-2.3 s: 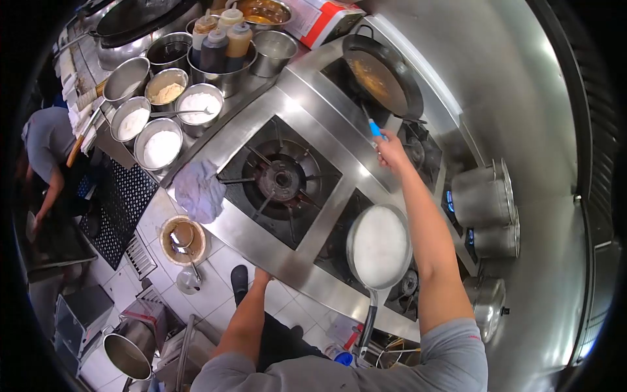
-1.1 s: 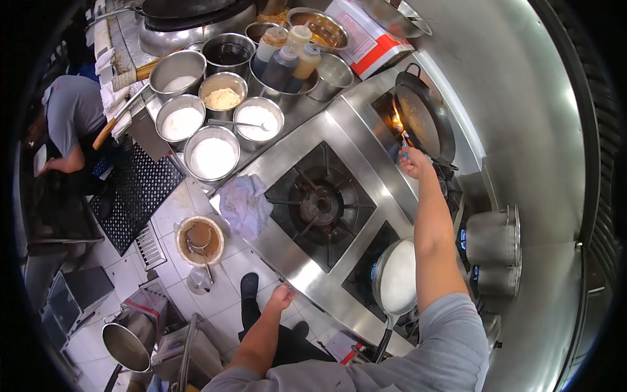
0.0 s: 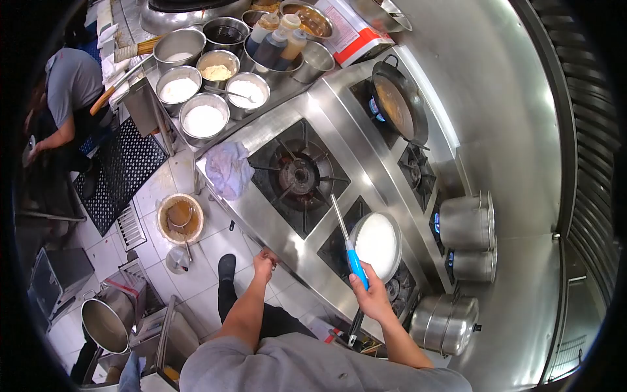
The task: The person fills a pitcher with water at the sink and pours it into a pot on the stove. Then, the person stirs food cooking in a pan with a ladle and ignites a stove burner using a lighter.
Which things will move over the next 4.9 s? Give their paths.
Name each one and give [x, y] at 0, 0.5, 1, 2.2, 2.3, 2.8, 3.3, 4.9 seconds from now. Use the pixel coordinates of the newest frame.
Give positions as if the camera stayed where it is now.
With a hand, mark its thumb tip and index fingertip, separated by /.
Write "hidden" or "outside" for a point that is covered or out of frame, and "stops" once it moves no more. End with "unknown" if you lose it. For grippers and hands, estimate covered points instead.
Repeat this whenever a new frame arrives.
blue long-neck lighter: [352, 256] [370, 260] [360, 268] hidden hidden hidden hidden hidden
right hand: [354, 276]/[357, 263] [367, 280]/[373, 267] [360, 288]/[367, 272] [302, 341]/[306, 336] [308, 336]/[312, 337] [261, 344]/[257, 332] [268, 257]/[267, 260] [234, 326]/[231, 321]

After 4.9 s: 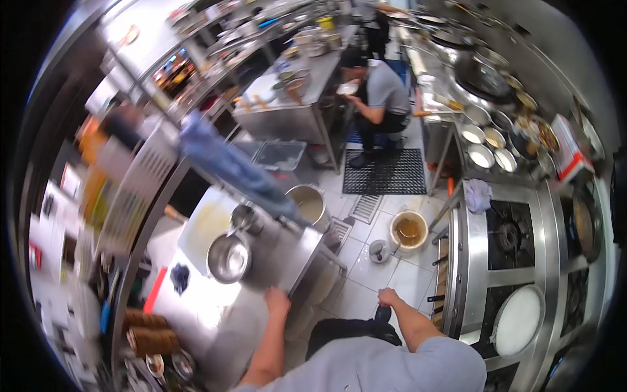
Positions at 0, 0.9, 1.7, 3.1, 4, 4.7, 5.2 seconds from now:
left hand: [285, 298]/[282, 295] [267, 323]/[267, 318] [261, 342]/[260, 332] [262, 344]/[257, 333] stops
right hand: [379, 299]/[380, 296] [348, 364]/[354, 361] [319, 340]/[326, 339] [215, 162]/[223, 142] [220, 177]/[227, 163] [230, 179]/[238, 167] [233, 177]/[239, 168]

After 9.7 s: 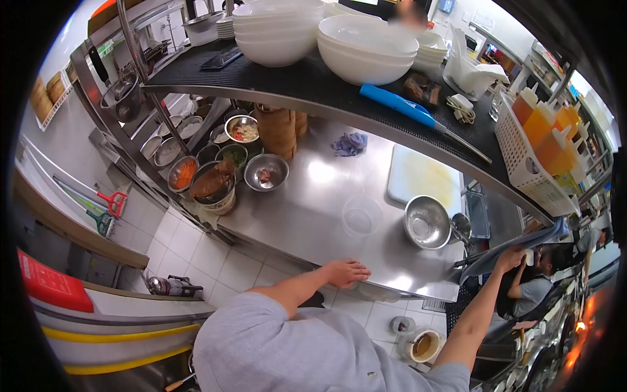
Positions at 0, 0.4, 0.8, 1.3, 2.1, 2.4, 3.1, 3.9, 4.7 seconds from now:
right hand: [522, 243]/[522, 244] [522, 244]/[523, 244] [521, 244]/[523, 243] [523, 243]/[525, 243] [520, 245]/[524, 247] [520, 244]/[523, 246] [520, 244]/[524, 246] [520, 245]/[525, 248] [303, 371]/[306, 372]

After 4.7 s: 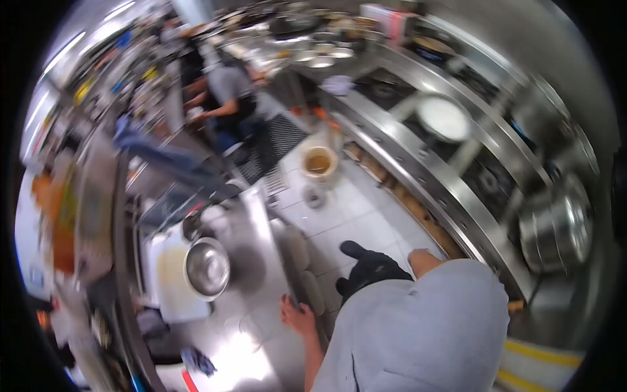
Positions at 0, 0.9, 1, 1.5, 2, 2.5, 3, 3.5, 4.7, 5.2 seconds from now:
left hand: [302, 304]/[291, 296] [295, 247]/[277, 235] [294, 247]/[277, 234] [295, 248]/[279, 234] [294, 249]/[278, 233] [292, 251]/[276, 235] [291, 251]/[274, 237] stops
right hand: [409, 265]/[409, 260] [408, 214]/[405, 223] [419, 194]/[408, 201] [435, 152]/[428, 155] [455, 162]/[439, 162] [436, 263]/[441, 267] [428, 260]/[430, 265] [397, 274]/[388, 270] [427, 259]/[429, 259] [423, 254]/[423, 255]

